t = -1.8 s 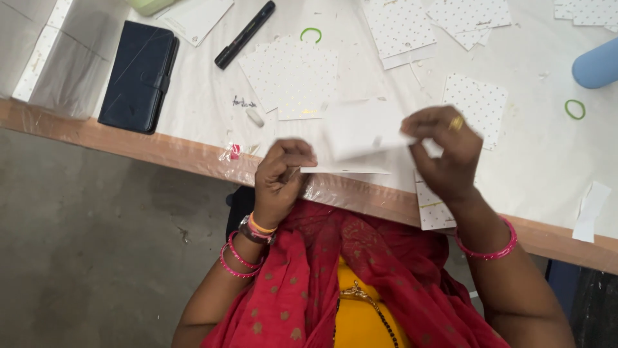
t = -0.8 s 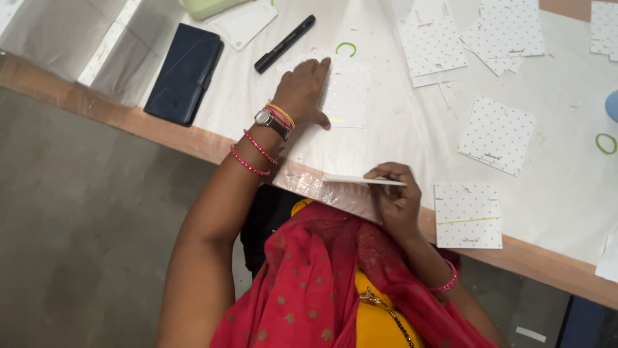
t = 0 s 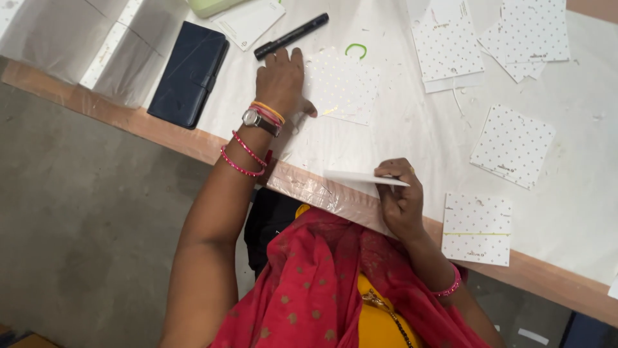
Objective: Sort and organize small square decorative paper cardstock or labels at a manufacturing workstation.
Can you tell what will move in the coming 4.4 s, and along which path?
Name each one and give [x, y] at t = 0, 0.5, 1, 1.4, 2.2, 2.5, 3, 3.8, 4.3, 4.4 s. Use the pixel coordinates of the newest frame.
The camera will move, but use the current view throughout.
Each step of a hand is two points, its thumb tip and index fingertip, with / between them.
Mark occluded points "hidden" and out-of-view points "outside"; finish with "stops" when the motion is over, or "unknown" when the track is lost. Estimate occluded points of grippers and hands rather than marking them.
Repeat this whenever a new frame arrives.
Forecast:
stack of dotted cards: [366, 178] [370, 179] [370, 181] [379, 181] [388, 168] [404, 169] [416, 171] [428, 153] [436, 148] [442, 147]
white gold-dotted card: [348, 91] [351, 93] [358, 157] hidden hidden hidden hidden hidden hidden hidden
white gold-dotted card: [317, 77] [333, 86] [352, 95] [349, 100] hidden hidden hidden hidden hidden hidden
white dotted card: [449, 50] [449, 50] [449, 50] [449, 50] [449, 50] [449, 50] [452, 63] [442, 75] [450, 58] [428, 94]
left hand: [312, 116]/[296, 55] [327, 121]/[331, 71] [331, 144]/[343, 141] [328, 125]/[340, 54] [356, 142]/[358, 131] [373, 161]/[368, 116] [419, 100]/[436, 25] [434, 72]/[464, 70] [416, 47]/[421, 26] [388, 97]/[391, 78]
right hand: [379, 180]/[381, 172] [386, 184]/[394, 176] [387, 183]/[384, 176] [390, 188]/[407, 168] [400, 176]/[407, 162] [390, 185]/[399, 174] [393, 194]/[398, 183] [397, 184]/[399, 177] [399, 182]/[401, 173] [402, 181]/[406, 175]

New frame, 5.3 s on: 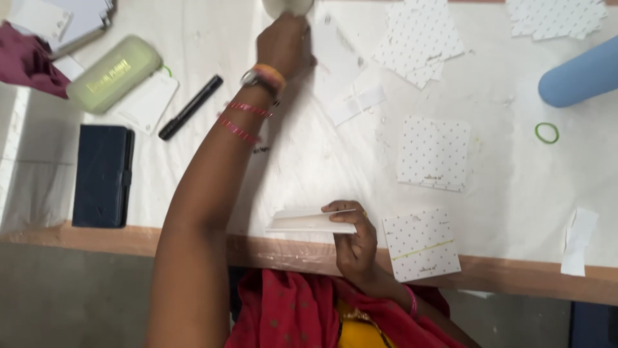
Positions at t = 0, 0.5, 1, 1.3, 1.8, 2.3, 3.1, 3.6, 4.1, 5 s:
stack of dotted cards: [311, 222] [310, 245] [314, 208] [326, 201] [315, 210] [293, 224] [267, 183] stops
white dotted card: [336, 50] [292, 160] [280, 175] [221, 172] [312, 210] hidden hidden hidden hidden hidden
left hand: [315, 70]/[303, 35] [251, 154]/[261, 148] [250, 190]/[241, 169] [205, 191]/[199, 186] [274, 208]/[260, 193] [281, 226]/[263, 196] outside/[364, 342] unknown
right hand: [342, 229]/[334, 222] [330, 239]/[330, 243] [337, 219]/[341, 212] [345, 209]/[358, 194] [345, 208]/[340, 193] [302, 224]/[318, 193] [272, 302]/[265, 304] [261, 304]/[271, 306] [276, 320]/[277, 336] [451, 16]/[478, 15]

